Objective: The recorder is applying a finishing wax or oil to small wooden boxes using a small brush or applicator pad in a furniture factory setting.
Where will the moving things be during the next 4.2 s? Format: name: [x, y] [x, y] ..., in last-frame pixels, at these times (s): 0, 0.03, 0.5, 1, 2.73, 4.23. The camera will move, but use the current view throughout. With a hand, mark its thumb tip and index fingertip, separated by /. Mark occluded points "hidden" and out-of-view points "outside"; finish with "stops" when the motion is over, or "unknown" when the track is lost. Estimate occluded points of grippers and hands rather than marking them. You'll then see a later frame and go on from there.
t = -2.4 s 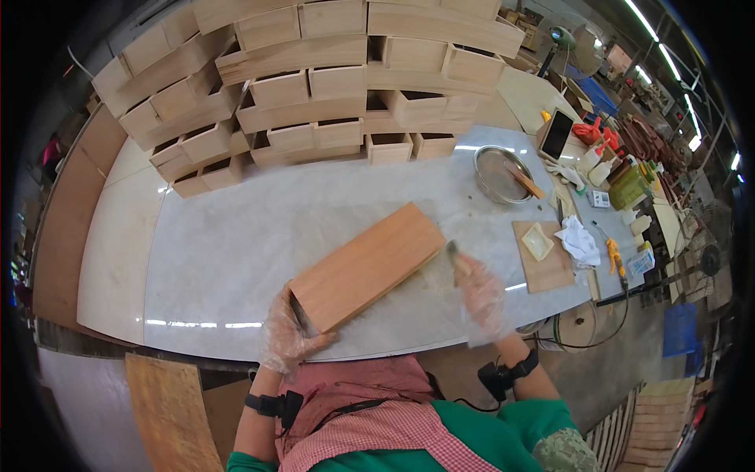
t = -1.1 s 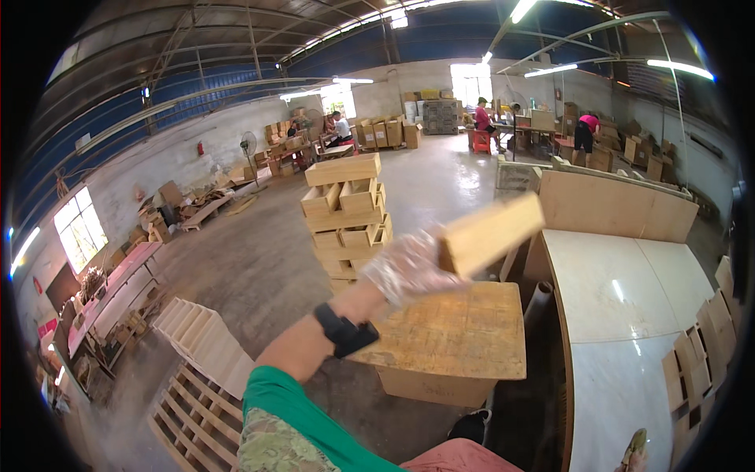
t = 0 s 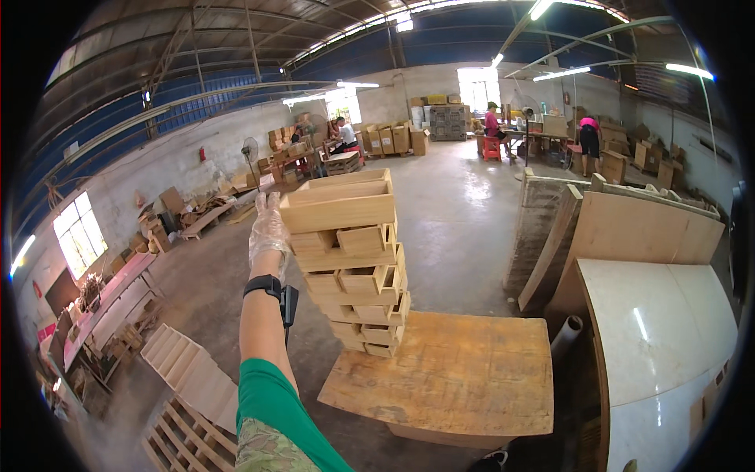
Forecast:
left hand: [275, 224]/[274, 192] [278, 225]/[278, 193] [345, 213]/[351, 194] [698, 251]/[692, 245] unknown

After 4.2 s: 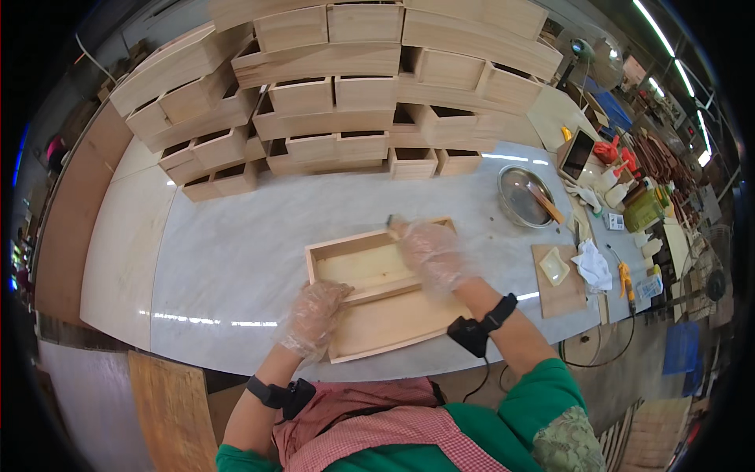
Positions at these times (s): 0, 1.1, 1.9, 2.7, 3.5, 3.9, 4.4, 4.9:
small brush with green tip: [399, 227] [382, 285] [370, 241] [329, 327] [339, 347] [329, 360] [474, 308] [443, 285]
left hand: [343, 306]/[347, 288] [341, 333]/[320, 300] [343, 330]/[320, 299] [359, 363]/[329, 315] [365, 348]/[335, 305] [350, 348]/[320, 307] [359, 355]/[334, 312] [361, 358]/[346, 321]
right hand: [401, 238]/[401, 232] [407, 293]/[404, 289] [398, 254]/[383, 238] [356, 340]/[350, 332] [374, 356]/[368, 344] [359, 369]/[350, 356] [485, 331]/[476, 312] [451, 301]/[452, 293]

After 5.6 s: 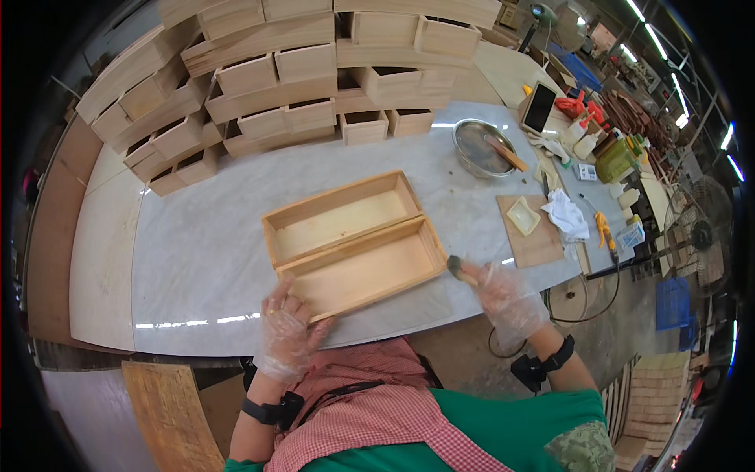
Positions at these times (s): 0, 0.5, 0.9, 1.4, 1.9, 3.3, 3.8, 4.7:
small brush with green tip: [461, 270] [458, 275] [444, 252] [399, 239] [421, 219] [287, 300] [292, 320] [292, 329]
left hand: [325, 322]/[310, 308] [325, 322]/[308, 312] [306, 304]/[299, 297] [324, 335]/[302, 298] [322, 333]/[299, 301] [324, 334]/[301, 297] [328, 334]/[307, 296] [323, 333]/[296, 294]
right hand: [476, 280]/[466, 261] [472, 294]/[461, 267] [456, 271]/[445, 245] [412, 264]/[405, 251] [421, 238]/[418, 230] [315, 311]/[297, 292] [320, 330]/[295, 322] [318, 339]/[291, 323]

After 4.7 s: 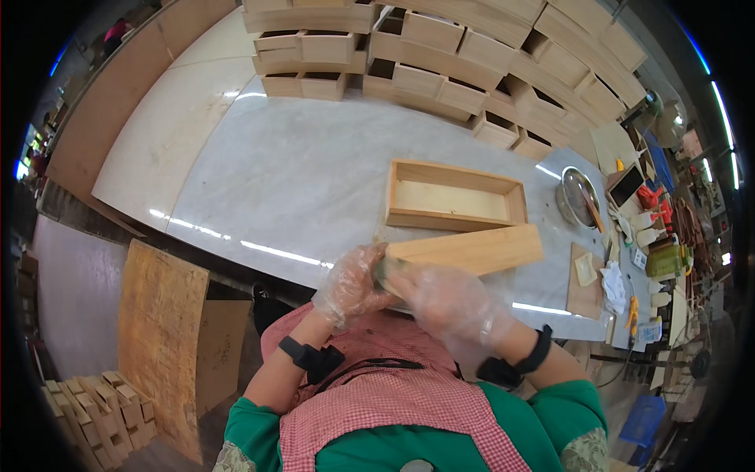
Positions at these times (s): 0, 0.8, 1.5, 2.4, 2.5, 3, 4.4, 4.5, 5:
small brush with green tip: [389, 276] [544, 263] [519, 161] [487, 165] [552, 189] [541, 218] [559, 265] [532, 266] [517, 253]
rectangular wooden box: [460, 257] [454, 244] [470, 219] [470, 223] [482, 218] [476, 216] [448, 260] [443, 263] [436, 256]
left hand: [397, 293]/[387, 246] [413, 292]/[405, 206] [460, 247]/[446, 176] [462, 258]/[450, 180] [466, 254]/[450, 175] [466, 253]/[440, 170] [493, 284]/[482, 236] [485, 288]/[478, 247] [373, 294]/[354, 225]
right hand: [411, 295]/[392, 269] [534, 288]/[545, 258] [527, 209]/[517, 181] [514, 214]/[503, 186] [554, 220]/[547, 195] [547, 250]/[544, 226] [560, 288]/[567, 262] [533, 285]/[534, 262] [517, 271]/[517, 251]

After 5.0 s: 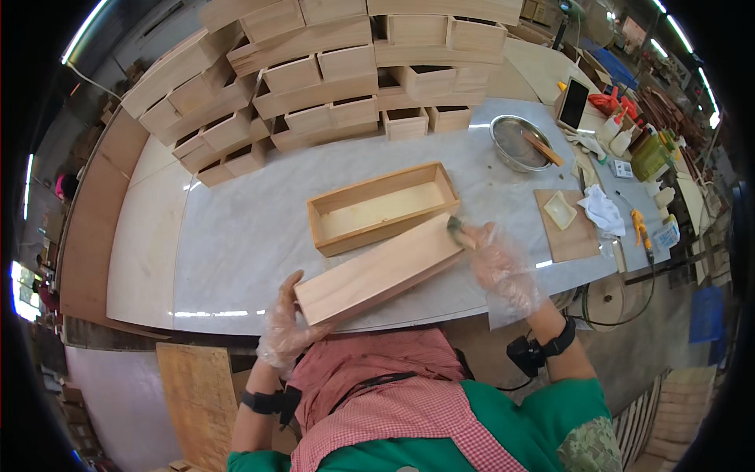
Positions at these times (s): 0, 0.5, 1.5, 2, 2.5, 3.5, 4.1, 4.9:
small brush with green tip: [460, 232] [468, 200] [490, 197] [437, 242] [378, 265] [377, 305] [465, 234] [501, 189]
rectangular wooden box: [380, 270] [404, 259] [410, 255] [410, 254] [413, 255] [410, 257] [414, 256] [365, 254]
left hand: [335, 325]/[298, 274] [373, 308]/[353, 275] [373, 311]/[352, 275] [373, 308]/[353, 274] [376, 305]/[355, 276] [376, 311]/[355, 275] [381, 311]/[355, 276] [332, 303]/[301, 236]
right hand: [468, 250]/[459, 231] [462, 212]/[458, 204] [495, 219]/[489, 211] [448, 268]/[437, 244] [401, 294]/[393, 287] [396, 314]/[376, 292] [484, 258]/[460, 237] [507, 210]/[501, 181]

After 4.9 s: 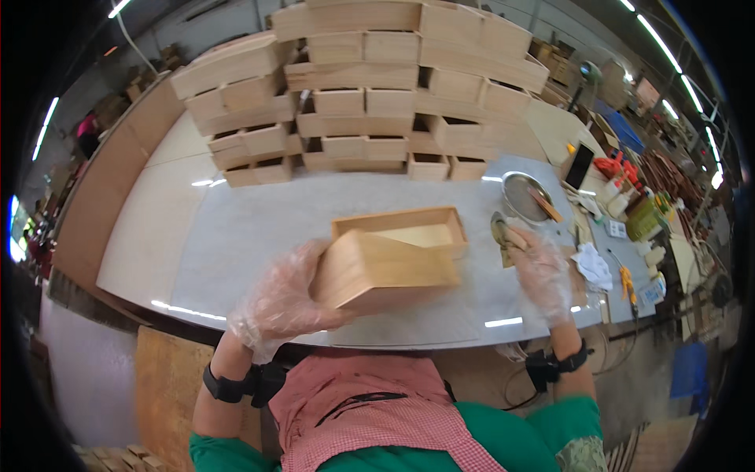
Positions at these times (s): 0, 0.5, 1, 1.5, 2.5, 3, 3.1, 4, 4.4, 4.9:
small brush with green tip: [505, 234] [454, 204] [408, 230] [396, 231] [401, 239] [424, 233] [407, 219] [322, 264] [483, 275] [498, 255]
rectangular wooden box: [385, 273] [396, 253] [383, 265] [384, 261] [374, 252] [373, 253] [372, 254] [370, 237] [350, 265] [375, 305]
left hand: [349, 312]/[328, 248] [393, 271]/[363, 212] [380, 297]/[352, 234] [379, 295]/[352, 235] [369, 283]/[338, 229] [370, 284]/[342, 227] [370, 287]/[343, 228] [364, 282]/[343, 234] [326, 275]/[306, 244] [340, 353]/[339, 350]
right hand: [508, 251]/[505, 226] [466, 232]/[451, 201] [429, 247]/[402, 232] [417, 247]/[402, 239] [409, 268]/[395, 254] [440, 251]/[413, 229] [434, 234]/[404, 216] [355, 290]/[327, 270] [484, 291]/[485, 269] [504, 267]/[502, 255]

